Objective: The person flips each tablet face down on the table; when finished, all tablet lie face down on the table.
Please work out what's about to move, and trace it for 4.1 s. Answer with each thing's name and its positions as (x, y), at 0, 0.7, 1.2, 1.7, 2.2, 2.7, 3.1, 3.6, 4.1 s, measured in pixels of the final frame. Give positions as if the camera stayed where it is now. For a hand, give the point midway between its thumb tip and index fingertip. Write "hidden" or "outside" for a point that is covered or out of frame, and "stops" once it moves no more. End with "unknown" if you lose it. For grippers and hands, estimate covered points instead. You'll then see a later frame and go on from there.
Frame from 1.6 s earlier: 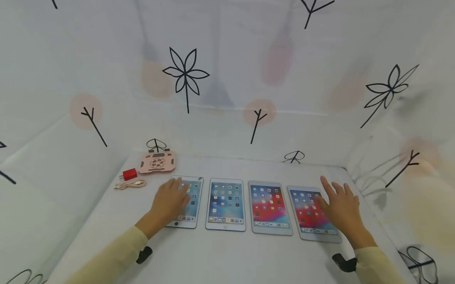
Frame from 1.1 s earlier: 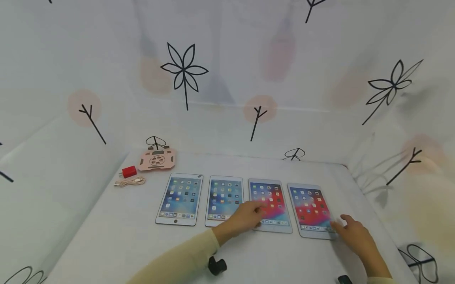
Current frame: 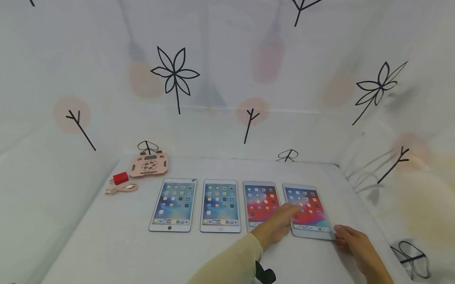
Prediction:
gold-backed tablet with red wallpaper: (308, 210) (310, 204) (305, 191) (304, 198) (308, 203) (309, 207) (310, 209) stops
left hand: (306, 208) (312, 202) (317, 197) (309, 199) (306, 210) (301, 216) stops
right hand: (344, 227) (336, 219) (316, 212) (325, 220) (335, 225) (335, 226) (335, 229) (335, 232) (335, 233)

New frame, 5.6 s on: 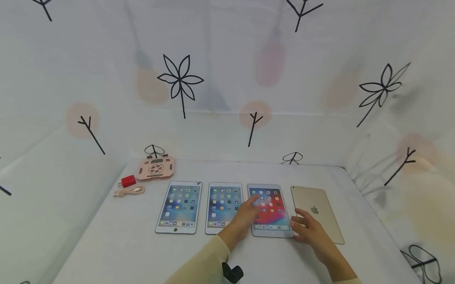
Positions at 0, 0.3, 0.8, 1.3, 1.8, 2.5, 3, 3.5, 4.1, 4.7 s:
gold-backed tablet with red wallpaper: (269, 210) (269, 210) (270, 208) (270, 206) (269, 202) (269, 200) (272, 198) (276, 199) (274, 203) (273, 208)
left hand: (267, 203) (270, 203) (275, 203) (278, 203) (279, 199) (278, 194) (273, 194) (267, 193) (266, 206) (265, 210)
right hand: (298, 217) (299, 217) (300, 219) (296, 217) (289, 210) (278, 211) (283, 213) (295, 218) (295, 221) (295, 223)

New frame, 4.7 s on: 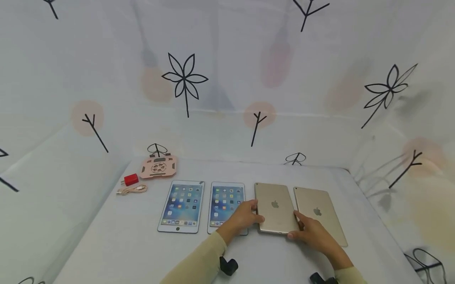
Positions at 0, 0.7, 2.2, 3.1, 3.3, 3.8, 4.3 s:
left hand: (267, 210) (269, 211) (222, 196) (237, 200) (239, 197) (241, 193) (239, 188)
right hand: (298, 224) (298, 225) (257, 209) (252, 205) (247, 205) (239, 209) (236, 206)

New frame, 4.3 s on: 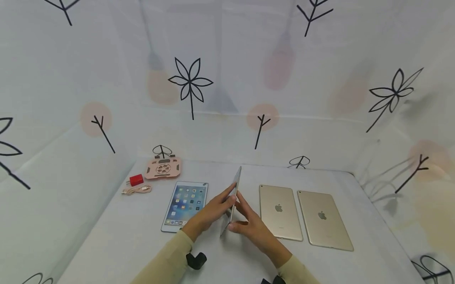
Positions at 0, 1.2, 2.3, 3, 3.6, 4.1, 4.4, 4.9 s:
left hand: (242, 190) (226, 186) (226, 197) (226, 198) (227, 198) (225, 197) (207, 185) (172, 196)
right hand: (238, 208) (257, 214) (258, 217) (258, 219) (258, 221) (257, 220) (242, 206) (215, 208)

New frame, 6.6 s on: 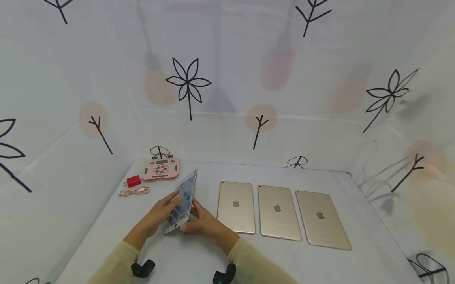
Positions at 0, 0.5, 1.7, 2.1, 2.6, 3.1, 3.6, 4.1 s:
gold-backed tablet with blue wallpaper and dark home button: (182, 202) (181, 199) (187, 192) (189, 193) (191, 197) (193, 200) (194, 203) hidden
left hand: (185, 196) (191, 198) (175, 188) (177, 193) (178, 200) (180, 203) (178, 204) unknown
right hand: (190, 210) (186, 209) (207, 208) (210, 207) (211, 210) (213, 213) (213, 216) unknown

